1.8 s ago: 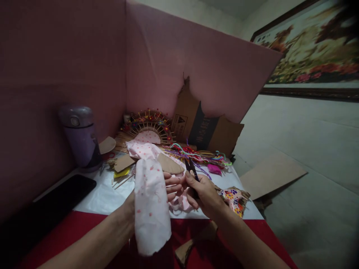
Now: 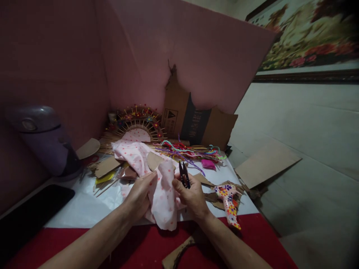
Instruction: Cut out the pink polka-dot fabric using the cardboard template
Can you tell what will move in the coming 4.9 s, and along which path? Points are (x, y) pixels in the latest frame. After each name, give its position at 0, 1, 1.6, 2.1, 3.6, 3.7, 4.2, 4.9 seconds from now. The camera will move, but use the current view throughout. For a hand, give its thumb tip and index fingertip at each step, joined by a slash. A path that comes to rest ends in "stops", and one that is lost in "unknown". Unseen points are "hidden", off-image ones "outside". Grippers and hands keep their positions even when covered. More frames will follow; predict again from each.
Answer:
round pink polka-dot fabric piece: (165, 196) (170, 193) (174, 193) (175, 195) (159, 186) (158, 185) (162, 185) (158, 191)
black thread snips: (185, 176) (191, 170) (190, 171) (190, 172) (179, 179) (178, 178) (180, 176) (174, 183)
left hand: (163, 175)/(165, 174) (163, 169)/(170, 176) (164, 196)/(173, 179) (172, 188)/(175, 184) (156, 168)/(154, 160) (156, 167)/(154, 162) (163, 180)/(165, 174) (166, 183)/(165, 177)
right hand: (173, 180)/(175, 180) (181, 172)/(185, 178) (182, 172)/(183, 175) (181, 172)/(183, 177) (169, 187)/(167, 182) (170, 186)/(167, 183) (171, 182)/(169, 180) (165, 191)/(167, 192)

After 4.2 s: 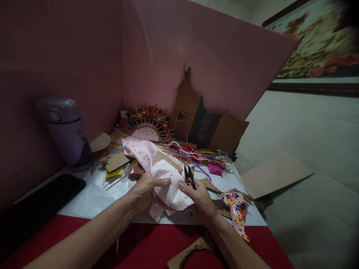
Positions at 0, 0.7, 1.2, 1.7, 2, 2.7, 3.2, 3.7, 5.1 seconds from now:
round pink polka-dot fabric piece: (171, 185) (167, 191) (166, 185) (166, 181) (169, 186) (172, 201) (173, 208) stops
black thread snips: (190, 178) (182, 184) (187, 181) (186, 181) (190, 179) (192, 178) (195, 175) stops
left hand: (173, 180)/(174, 174) (175, 183)/(174, 177) (175, 179)/(170, 172) (171, 177)/(167, 169) (177, 182)/(173, 172) (181, 200)/(183, 186) (182, 211)/(187, 194) (182, 214)/(186, 202) (182, 215)/(188, 204)
right hand: (181, 183)/(177, 181) (174, 191)/(175, 193) (179, 185)/(180, 191) (178, 187)/(179, 189) (184, 180)/(183, 188) (184, 180)/(186, 186) (186, 177)/(188, 183) (189, 176)/(190, 182) (186, 178)/(187, 184)

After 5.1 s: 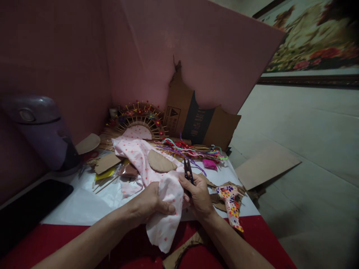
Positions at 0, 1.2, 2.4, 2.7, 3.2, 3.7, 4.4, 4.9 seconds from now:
round pink polka-dot fabric piece: (167, 209) (167, 212) (166, 213) (165, 215) (162, 217) (161, 202) (161, 200) (164, 197)
black thread snips: (188, 172) (185, 175) (185, 174) (185, 175) (184, 176) (182, 177) stops
left hand: (176, 214)/(181, 202) (175, 213)/(181, 205) (179, 193)/(180, 200) (175, 198)/(175, 188) (177, 196)/(175, 195) (173, 185)/(172, 180) (171, 179)/(170, 178) (173, 183)/(173, 180)
right hand: (179, 175)/(180, 182) (177, 178)/(177, 184) (177, 177)/(178, 183) (177, 178)/(176, 182) (176, 179)/(177, 184) (174, 182)/(176, 187) (174, 181)/(177, 190) (173, 183)/(175, 186)

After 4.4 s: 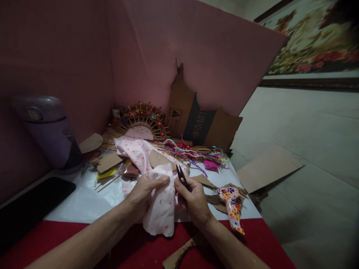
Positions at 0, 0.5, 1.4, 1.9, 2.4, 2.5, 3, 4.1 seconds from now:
round pink polka-dot fabric piece: (162, 200) (165, 196) (165, 192) (164, 196) stops
black thread snips: (182, 178) (183, 178) (181, 179) (181, 180) (180, 179) (180, 179) (182, 180) (177, 183)
left hand: (172, 179)/(171, 178) (174, 183)/(173, 180) (174, 189)/(173, 180) (170, 177)/(174, 176) (173, 188)/(176, 179) (173, 189)/(175, 179) stops
right hand: (175, 181)/(178, 190) (174, 183)/(176, 186) (174, 183)/(178, 189) (173, 184)/(175, 190) (172, 183)/(175, 190) (172, 183)/(175, 190) (174, 180)/(175, 189) (173, 184)/(170, 188)

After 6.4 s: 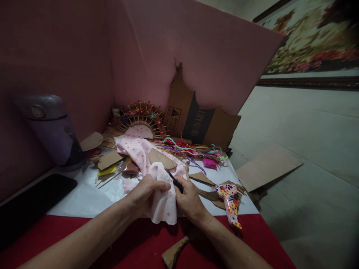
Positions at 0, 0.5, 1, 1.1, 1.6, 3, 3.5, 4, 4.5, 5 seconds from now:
round pink polka-dot fabric piece: (163, 194) (163, 194) (163, 194) (163, 194) (163, 197) (162, 185) (165, 189) (166, 190) (165, 187) (161, 180)
black thread snips: (175, 182) (175, 181) (175, 181) (175, 181) (175, 183) (179, 173) (186, 170) (194, 169) (185, 174) (185, 174)
left hand: (172, 187)/(171, 185) (171, 187)/(170, 185) (172, 188)/(171, 185) (171, 188)/(171, 185) (171, 190)/(170, 186) (172, 179)/(172, 176) (174, 186)/(174, 180) (175, 186)/(175, 178) (168, 176)/(168, 174) (163, 170)/(160, 165)
right hand: (174, 185)/(168, 189) (173, 185)/(168, 189) (174, 185)/(168, 189) (174, 185)/(168, 189) (174, 189)/(170, 191) (180, 171)/(173, 180) (179, 172)/(177, 178) (184, 169)/(186, 174) (174, 180)/(180, 185) (172, 183)/(179, 183)

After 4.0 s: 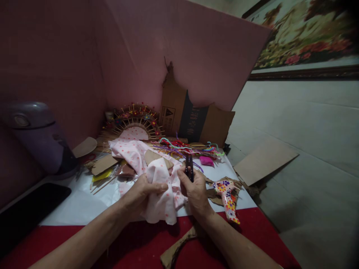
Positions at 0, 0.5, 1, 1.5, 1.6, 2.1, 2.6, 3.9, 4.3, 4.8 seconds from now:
round pink polka-dot fabric piece: (161, 191) (160, 188) (156, 182) (156, 182) (157, 183) (158, 185) (156, 186) (155, 181) (157, 186) (159, 188)
black thread snips: (189, 168) (180, 174) (180, 174) (182, 173) (182, 173) (183, 174) (182, 175) (182, 173) (183, 174) (178, 176)
left hand: (169, 187)/(170, 179) (163, 178)/(163, 175) (158, 172)/(154, 167) (158, 177)/(158, 172) (158, 178)/(160, 172) (160, 180)/(161, 174) (161, 181)/(164, 175) (162, 178)/(161, 173) (163, 178)/(163, 172) (166, 183)/(169, 173)
right hand: (178, 169)/(181, 174) (168, 181)/(175, 186) (166, 184)/(174, 183) (171, 181)/(176, 179) (172, 182)/(175, 179) (174, 180)/(176, 177) (171, 187)/(170, 178) (174, 176)/(172, 187) (173, 177)/(173, 181) (166, 182)/(171, 186)

